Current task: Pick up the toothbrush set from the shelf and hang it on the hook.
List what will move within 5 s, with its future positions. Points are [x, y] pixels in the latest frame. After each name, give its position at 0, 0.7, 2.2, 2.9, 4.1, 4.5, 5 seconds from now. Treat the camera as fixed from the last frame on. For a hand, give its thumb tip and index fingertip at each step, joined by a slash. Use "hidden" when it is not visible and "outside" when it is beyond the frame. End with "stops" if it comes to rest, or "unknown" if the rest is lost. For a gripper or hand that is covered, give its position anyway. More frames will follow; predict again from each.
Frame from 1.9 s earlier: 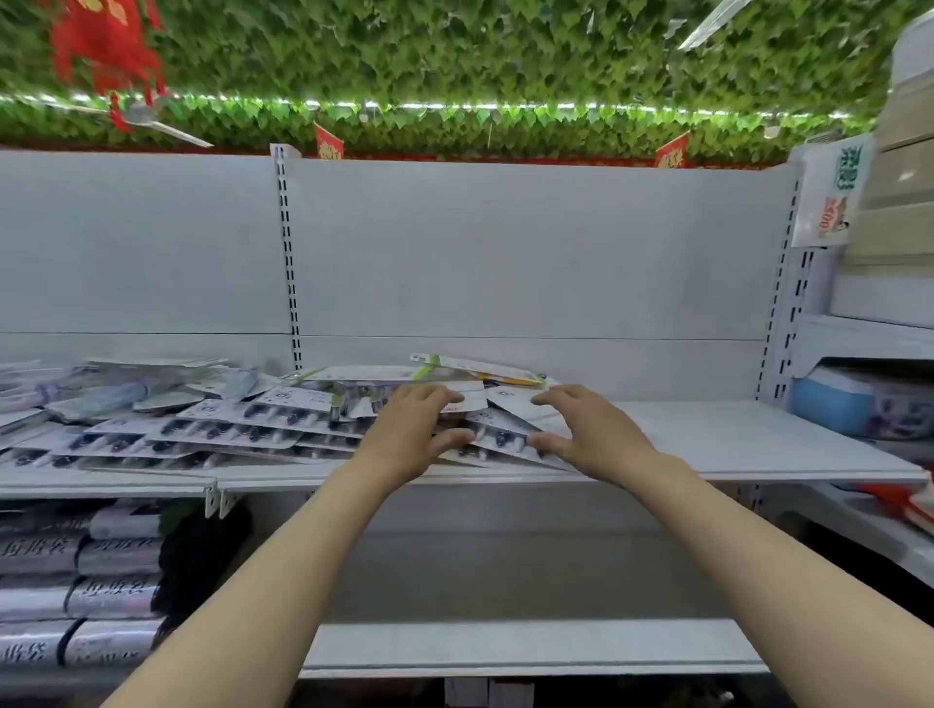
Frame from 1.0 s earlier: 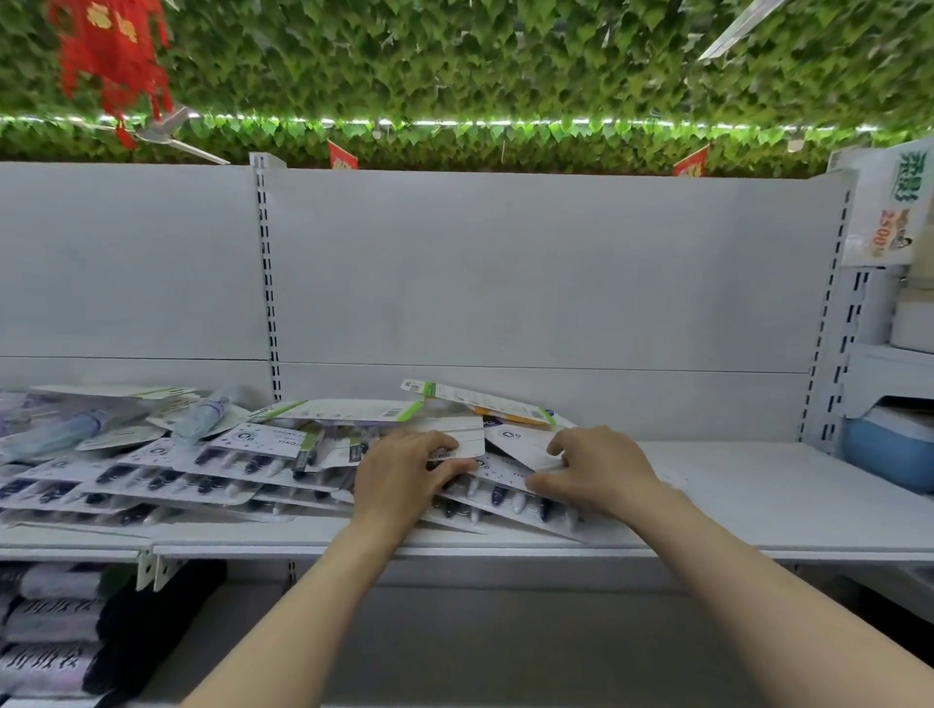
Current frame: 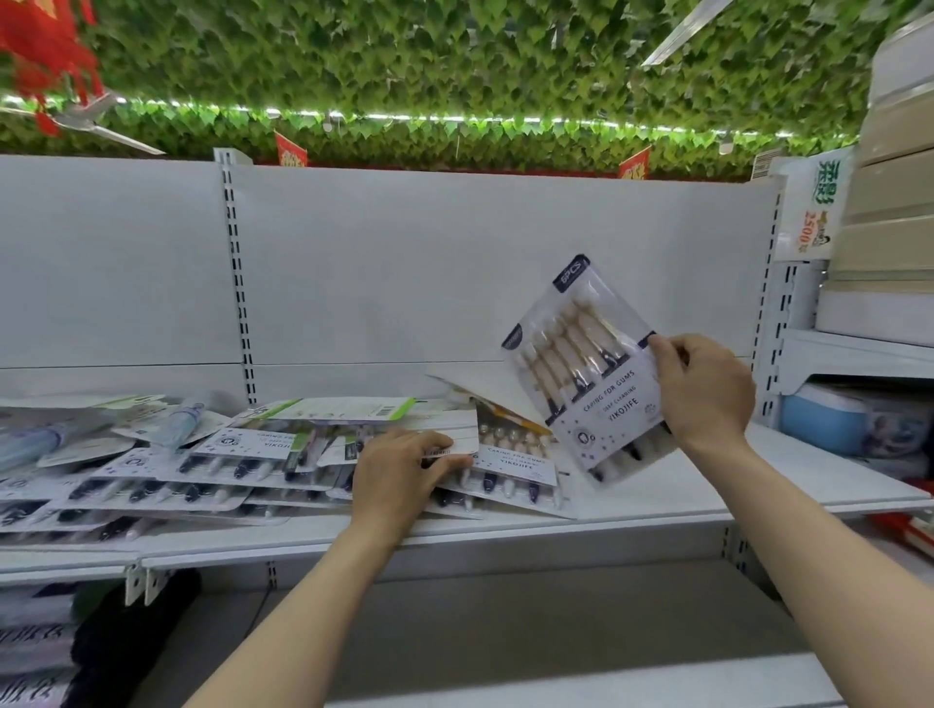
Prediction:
six-pack toothbrush set, white and navy: [588, 372] [591, 374] [564, 352] [552, 358] [470, 335] [139, 364] outside
six-pack toothbrush set, white and navy: [416, 439] [443, 424] [432, 372] [429, 383] [323, 317] outside outside
left hand: [471, 455]/[447, 446] [488, 399]/[487, 403] [373, 321]/[371, 339] [417, 345]/[384, 321] [284, 379]/[237, 387] outside unknown
right hand: [660, 333]/[660, 351] [614, 368]/[641, 353] [598, 361]/[621, 354] [582, 369]/[607, 363] [490, 350]/[517, 342] [167, 386]/[205, 373] outside

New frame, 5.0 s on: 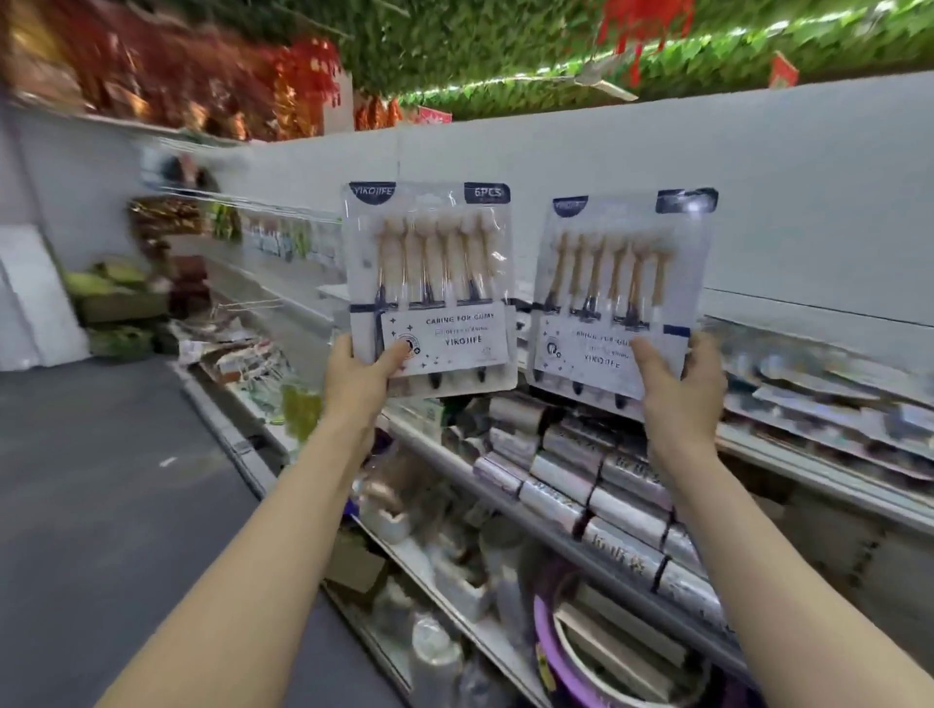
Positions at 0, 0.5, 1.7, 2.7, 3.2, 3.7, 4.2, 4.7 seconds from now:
six-pack toothbrush set, white and navy: [616, 304] [352, 267] [156, 248] [159, 230] [193, 224] [205, 221] [231, 224] [194, 205]
six-pack toothbrush set, white and navy: [429, 290] [232, 265] [84, 251] [103, 222] [141, 209] [156, 209] [166, 211] [154, 210]
left hand: [405, 345]/[386, 336] [216, 295]/[201, 292] [62, 266]/[56, 264] [100, 236]/[98, 232] [149, 228]/[149, 223] [169, 230]/[173, 226] [181, 233]/[183, 229] [173, 233]/[175, 229]
right hand: [636, 333]/[658, 323] [368, 280]/[376, 279] [166, 258]/[176, 256] [159, 236]/[167, 236] [188, 229]/[197, 231] [199, 225]/[209, 227] [222, 226]/[238, 233] [188, 205]/[200, 206]

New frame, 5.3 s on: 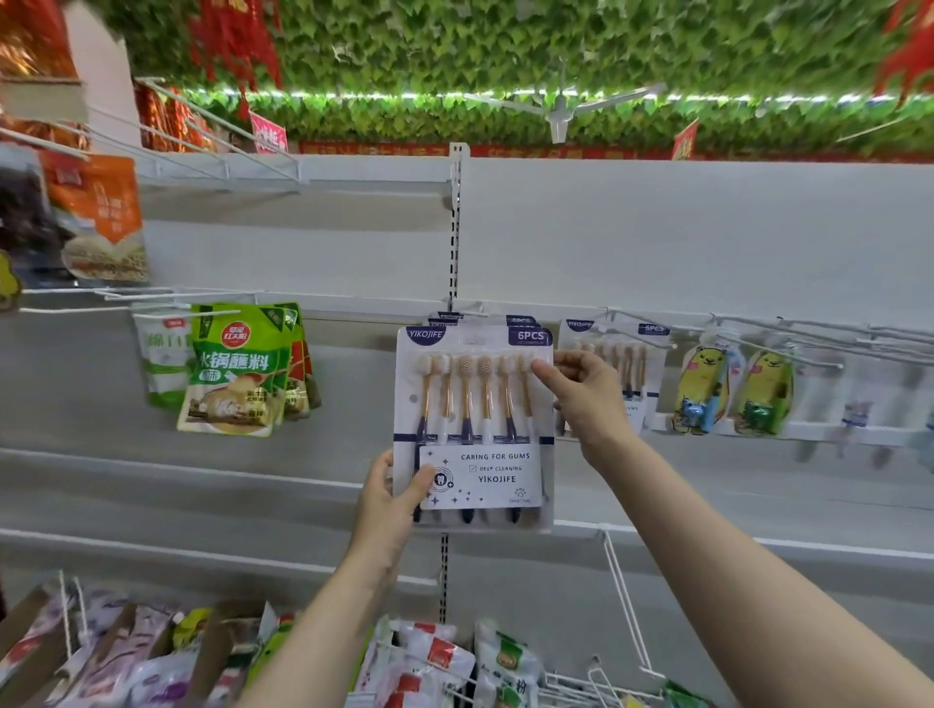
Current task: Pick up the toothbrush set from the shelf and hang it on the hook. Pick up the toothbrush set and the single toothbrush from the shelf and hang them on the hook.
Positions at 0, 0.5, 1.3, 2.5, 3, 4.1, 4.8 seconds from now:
six-pack toothbrush set, white and navy: [474, 428] [464, 389] [449, 363] [572, 423] hidden hidden hidden
left hand: [435, 466]/[417, 446] [444, 440]/[432, 430] [448, 422]/[441, 414] outside outside unknown
right hand: [533, 363]/[545, 360] [527, 361]/[537, 358] [517, 349]/[531, 348] outside outside unknown

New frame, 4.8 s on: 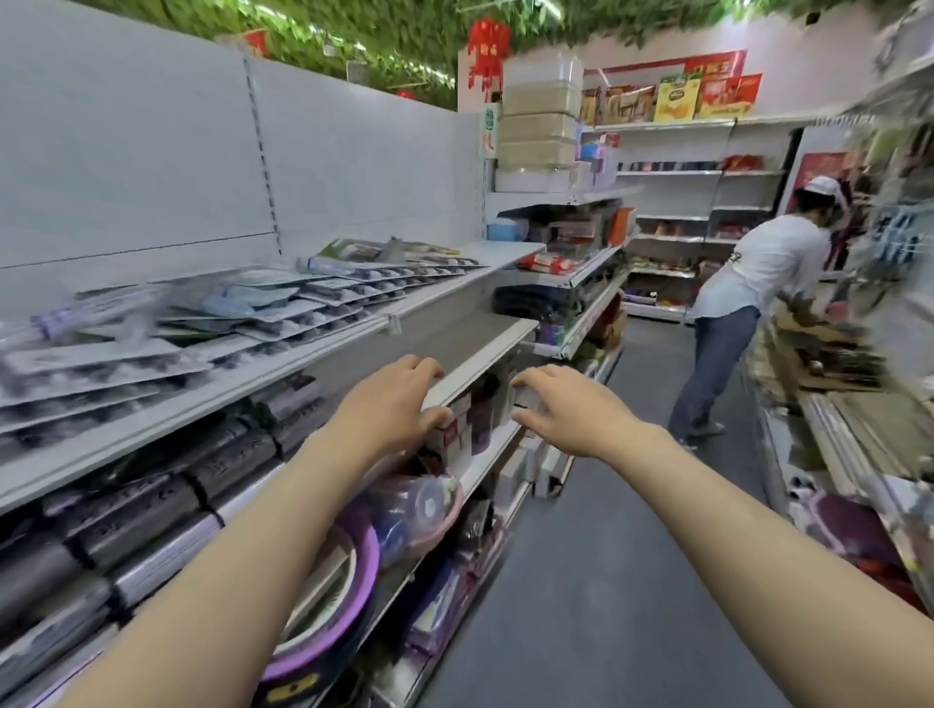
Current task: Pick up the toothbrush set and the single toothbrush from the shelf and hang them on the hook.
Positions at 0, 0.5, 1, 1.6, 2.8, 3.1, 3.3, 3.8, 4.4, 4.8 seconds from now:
six-pack toothbrush set, white and navy: hidden [443, 260] [443, 260] [438, 260] [435, 222] [429, 224] [428, 225] [422, 222] stops
green All-fix toothbrush pack: hidden [422, 259] [422, 259] [422, 259] [422, 259] [422, 259] [422, 259] [421, 265] [420, 243] [409, 243]
left hand: [451, 408]/[441, 372] [492, 308]/[474, 287] [478, 267]/[458, 258] [458, 251]/[424, 256] [461, 219]/[452, 206] [451, 244]/[435, 241] [442, 241]/[433, 243] stops
right hand: [510, 408]/[513, 377] [527, 294]/[520, 282] [497, 259]/[491, 253] [459, 259]/[451, 255] [452, 242]/[440, 226] [453, 237]/[447, 211] [450, 237]/[443, 218] [439, 259]/[430, 249] [450, 216]/[450, 222] [452, 202]/[450, 209]

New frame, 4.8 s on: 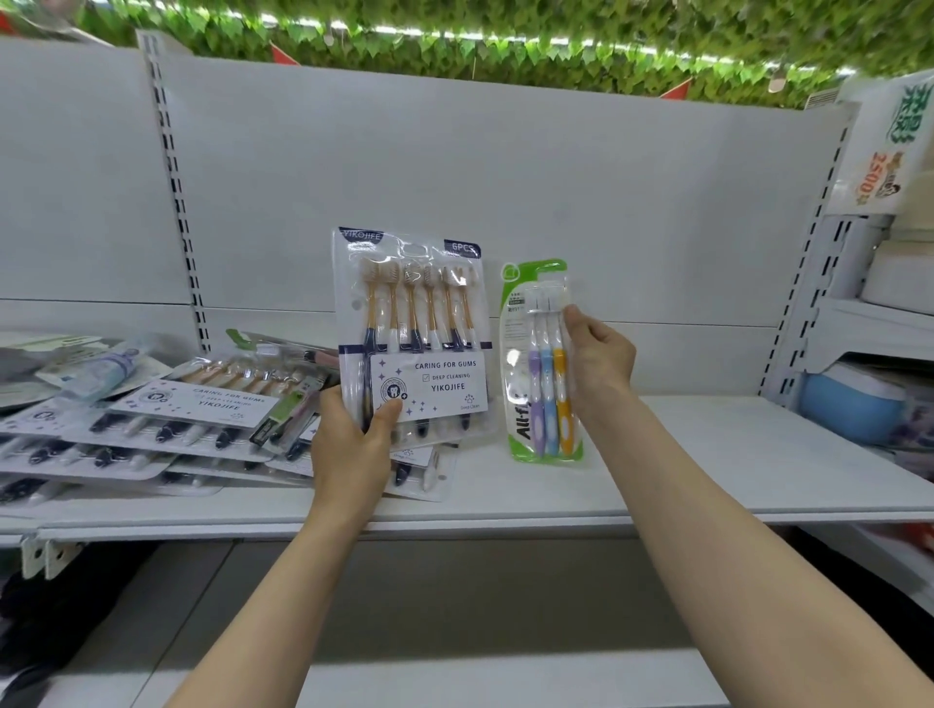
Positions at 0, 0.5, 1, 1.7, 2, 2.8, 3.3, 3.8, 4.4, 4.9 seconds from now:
six-pack toothbrush set, white and navy: [413, 339] [415, 338] [371, 338] outside hidden hidden hidden hidden outside outside
green All-fix toothbrush pack: [540, 362] [535, 377] [506, 382] outside outside outside outside outside outside outside
left hand: [393, 396]/[371, 390] [395, 395]/[372, 389] [341, 428]/[315, 420] unknown
right hand: [565, 310]/[555, 324] [533, 360]/[557, 341] [522, 365]/[572, 306] outside unknown

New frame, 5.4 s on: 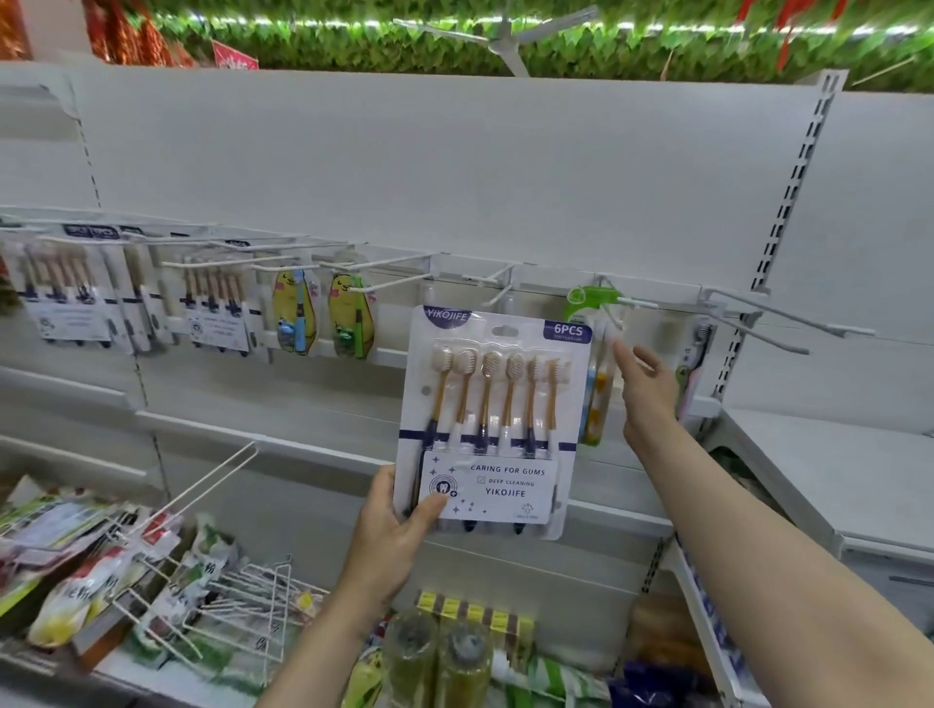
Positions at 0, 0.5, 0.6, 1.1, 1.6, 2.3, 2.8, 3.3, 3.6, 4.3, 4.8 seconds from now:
six-pack toothbrush set, white and navy: [492, 423] [297, 461] [231, 470] outside outside outside [52, 293] [69, 288] [71, 287] hidden hidden
left hand: [443, 497]/[432, 470] [214, 552]/[211, 524] [137, 572]/[138, 539] outside outside outside outside/[12, 326] [22, 325]/[22, 326] [21, 366]/[17, 365] [71, 666]/[156, 563] outside
right hand: [614, 343]/[625, 348] [402, 378]/[387, 396] [305, 399]/[319, 400] outside/[25, 353] outside outside/[2, 262] [41, 255]/[55, 257] [52, 255]/[84, 261] [94, 323]/[137, 320] outside unknown

